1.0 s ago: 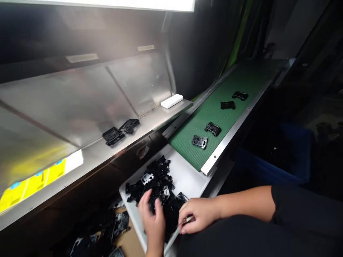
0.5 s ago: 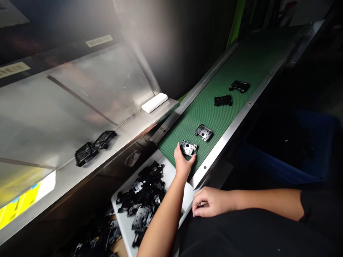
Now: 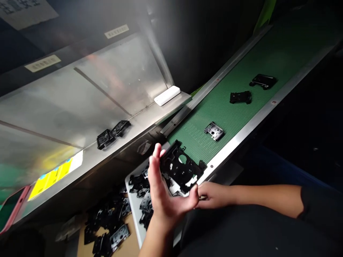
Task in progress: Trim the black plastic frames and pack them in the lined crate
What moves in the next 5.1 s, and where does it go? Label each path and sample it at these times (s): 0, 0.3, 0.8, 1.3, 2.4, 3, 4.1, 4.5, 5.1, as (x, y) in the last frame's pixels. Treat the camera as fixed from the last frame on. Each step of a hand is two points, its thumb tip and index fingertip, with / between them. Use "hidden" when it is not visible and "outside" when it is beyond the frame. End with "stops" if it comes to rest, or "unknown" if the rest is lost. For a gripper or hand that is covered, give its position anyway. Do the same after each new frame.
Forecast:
black plastic frame: (182, 168) (168, 198) (139, 213) (112, 226) (133, 249) (135, 253) (135, 253) hidden hidden
small trimming knife: (203, 198) (196, 205) (184, 217) (173, 235) (155, 254) (154, 256) (165, 242) (172, 222) (216, 160)
left hand: (195, 184)/(153, 161) (193, 214)/(118, 219) (150, 218)/(117, 207) (115, 223)/(109, 223) (142, 245)/(139, 236) (124, 248)/(119, 242) (74, 165)/(71, 166) (64, 172)/(63, 174) (198, 166)/(198, 164)
right hand: (196, 209)/(196, 210) (194, 214)/(193, 217) (176, 229)/(177, 232) (163, 245)/(167, 248) outside outside (156, 248)/(157, 252) (166, 231)/(163, 233) (202, 164)/(204, 164)

